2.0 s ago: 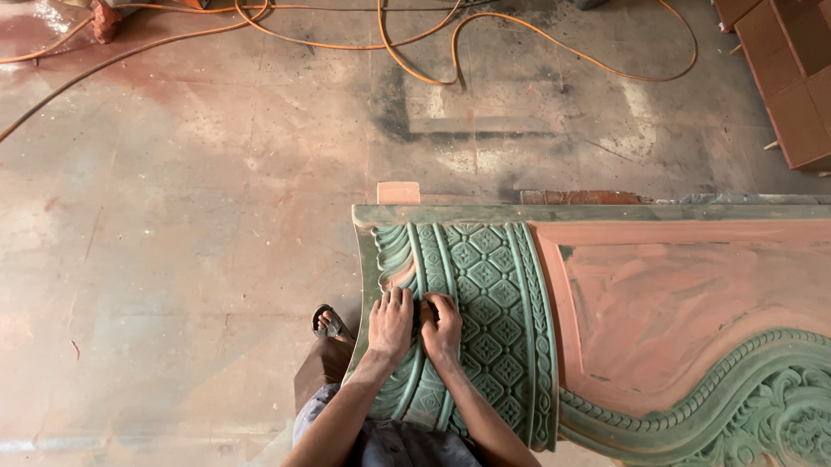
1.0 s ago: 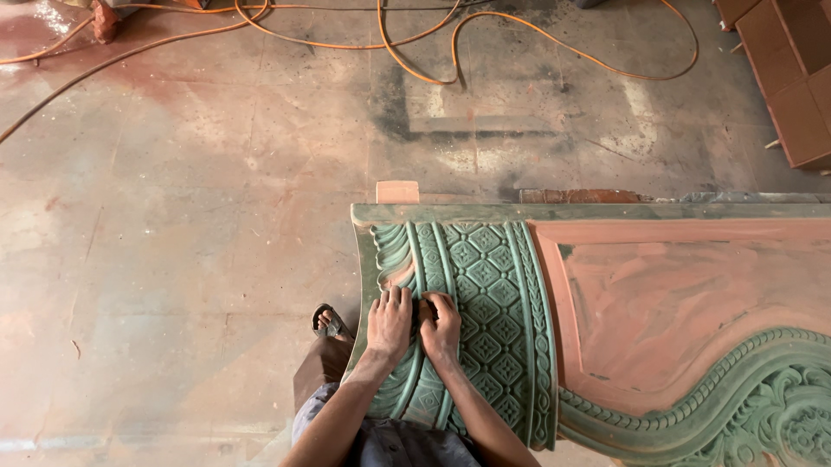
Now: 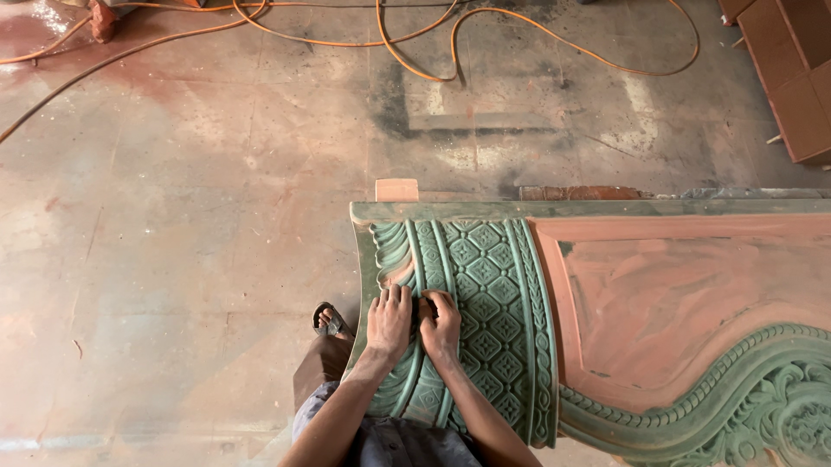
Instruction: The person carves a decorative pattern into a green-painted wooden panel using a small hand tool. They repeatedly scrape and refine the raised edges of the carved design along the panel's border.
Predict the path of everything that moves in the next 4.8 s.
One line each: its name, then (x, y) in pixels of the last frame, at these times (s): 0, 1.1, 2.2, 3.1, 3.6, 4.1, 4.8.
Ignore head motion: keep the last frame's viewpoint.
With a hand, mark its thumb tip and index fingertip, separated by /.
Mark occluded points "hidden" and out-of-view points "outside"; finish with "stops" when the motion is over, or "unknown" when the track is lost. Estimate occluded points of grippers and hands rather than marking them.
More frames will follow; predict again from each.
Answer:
small folded grey sandpaper piece: (426, 306) (427, 307) (431, 306) (414, 305) (408, 307) (419, 303) (429, 302)
left hand: (401, 313)/(403, 296) (405, 309)/(406, 296) (374, 310)/(375, 312) (378, 301)/(380, 312) stops

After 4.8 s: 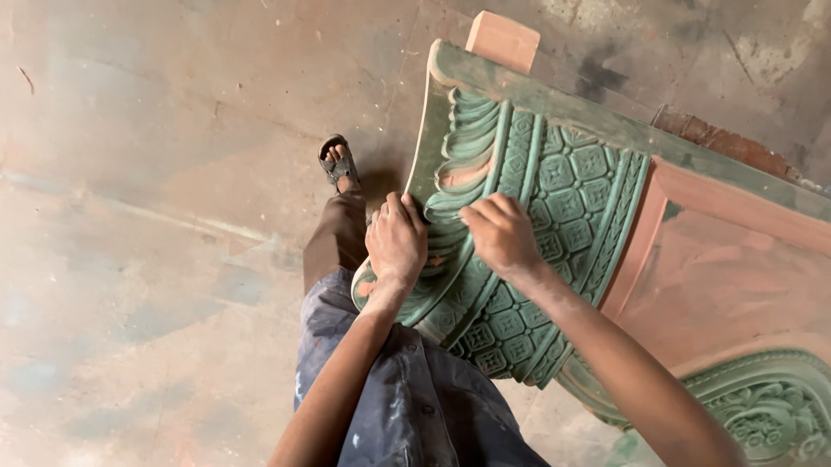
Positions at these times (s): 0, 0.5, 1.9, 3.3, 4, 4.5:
small folded grey sandpaper piece: (462, 215) (435, 210) (475, 211) (453, 212) (451, 205) hidden
left hand: (408, 197)/(403, 208) (408, 196)/(403, 207) (406, 191)/(401, 203) (392, 186)/(404, 183) (395, 183)/(406, 183) (399, 184)/(411, 183)
right hand: (469, 215)/(465, 214) (449, 212)/(442, 213) (479, 210)/(476, 209) (453, 207)/(452, 212) (446, 196)/(446, 209) (451, 195)/(445, 209)

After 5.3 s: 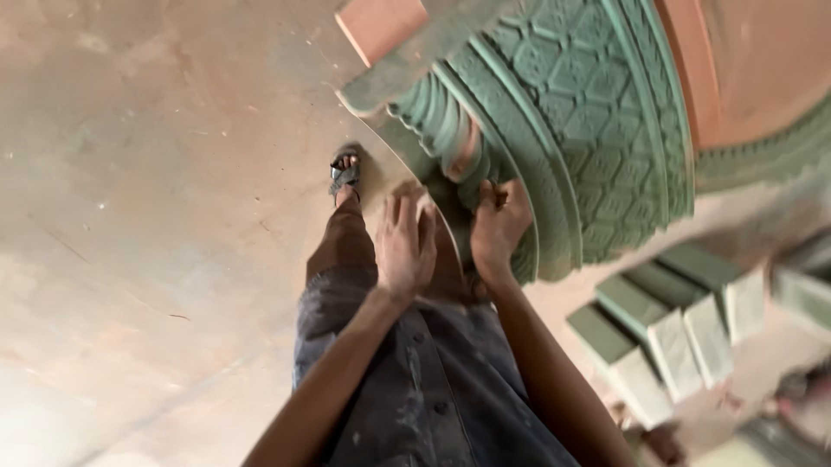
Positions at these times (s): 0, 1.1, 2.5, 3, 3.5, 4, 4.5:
left hand: (429, 211)/(421, 192) (395, 179)/(396, 166) (402, 199)/(430, 174) (405, 195)/(433, 171) (399, 191)/(433, 167) (403, 193)/(382, 164) (409, 190)/(388, 166)
right hand: (486, 180)/(495, 200) (448, 198)/(448, 214) (457, 172)/(458, 174) (450, 181)/(447, 180) (453, 192)/(445, 177) (444, 150)/(439, 148) (449, 131)/(446, 128)

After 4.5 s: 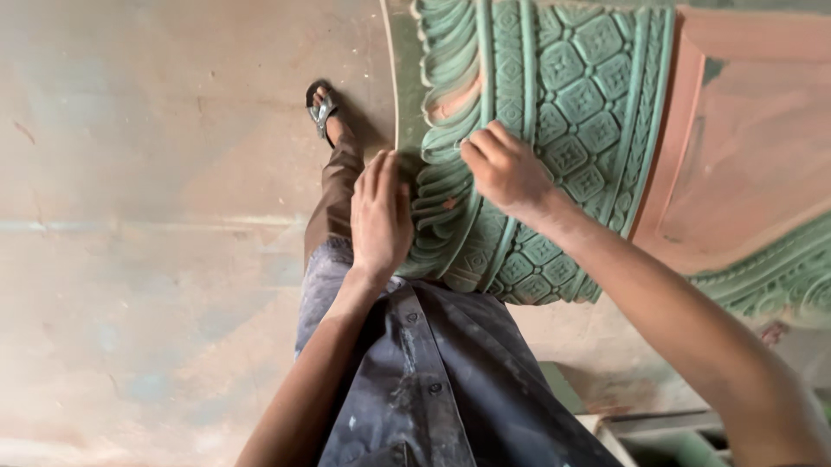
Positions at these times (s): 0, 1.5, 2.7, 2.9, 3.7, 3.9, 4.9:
small folded grey sandpaper piece: (461, 148) hidden hidden (504, 152) hidden hidden hidden
left hand: (400, 188)/(390, 154) (408, 190)/(400, 154) (395, 182)/(377, 148) (419, 198)/(415, 175) (445, 175)/(453, 149) (451, 167)/(457, 146) (452, 171)/(451, 155)
right hand: (463, 150)/(462, 145) (474, 142)/(472, 151) (465, 158)/(451, 154) (504, 162)/(507, 153) (503, 169)/(495, 159) (495, 170)/(490, 159) (491, 165)/(487, 159)

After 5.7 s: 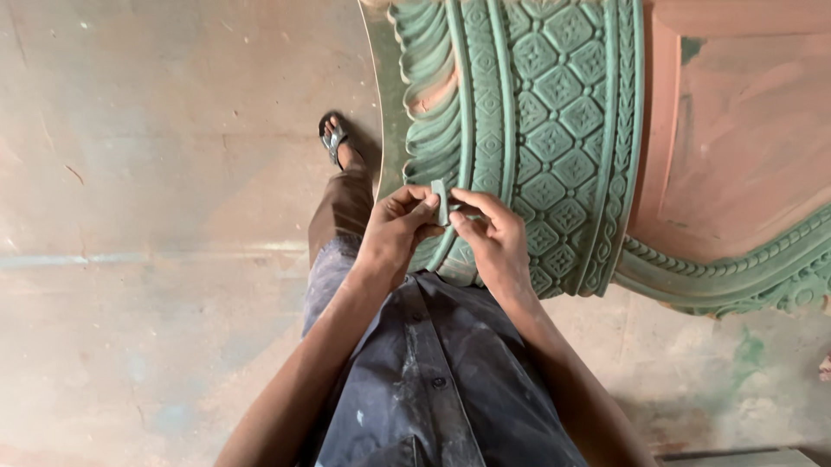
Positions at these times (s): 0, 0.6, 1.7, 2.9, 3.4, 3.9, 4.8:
small folded grey sandpaper piece: (440, 202) (440, 220) (446, 153) hidden hidden hidden (515, 172)
left hand: (432, 196)/(439, 197) (428, 222)/(428, 221) (390, 196)/(386, 188) (394, 192)/(388, 183) (394, 188)/(386, 176) (397, 186)/(390, 175) (440, 149)/(442, 140)
right hand: (453, 216)/(450, 192) (439, 231)/(444, 222) (447, 154)/(447, 153) (447, 149)/(442, 154) (432, 166)/(438, 166) (458, 136)/(455, 143) (506, 167)/(505, 153)

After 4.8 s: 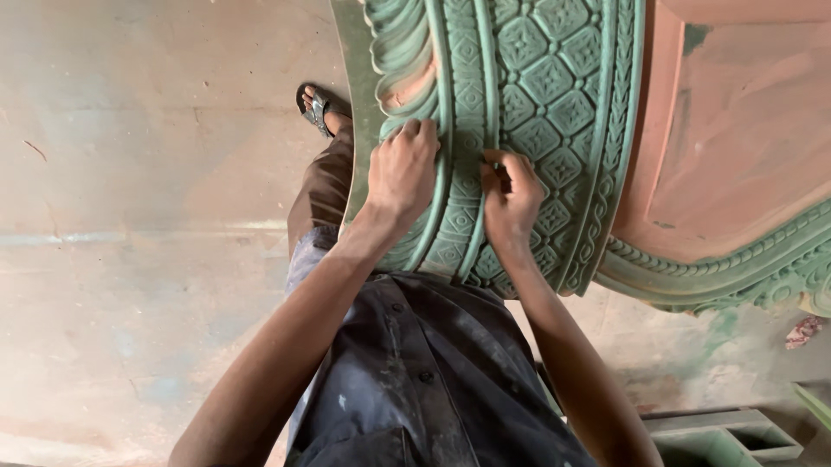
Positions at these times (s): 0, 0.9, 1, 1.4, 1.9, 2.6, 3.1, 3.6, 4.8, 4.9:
small folded grey sandpaper piece: (500, 173) hidden hidden hidden hidden hidden hidden (478, 163) stops
left hand: (422, 147)/(424, 138) (421, 138)/(412, 137) (414, 147)/(399, 148) (430, 125)/(418, 126) (429, 125)/(409, 127) (391, 187)/(385, 178) (410, 181)/(410, 152) (380, 178)/(387, 157) (416, 171)/(425, 148) (392, 179)/(403, 149)
right hand: (492, 166)/(490, 152) (478, 163)/(480, 152) (479, 163)/(479, 153) (471, 161)/(476, 151) (477, 156)/(480, 148) (473, 156)/(476, 146) (471, 163)/(474, 151) (469, 159)/(473, 152) stops

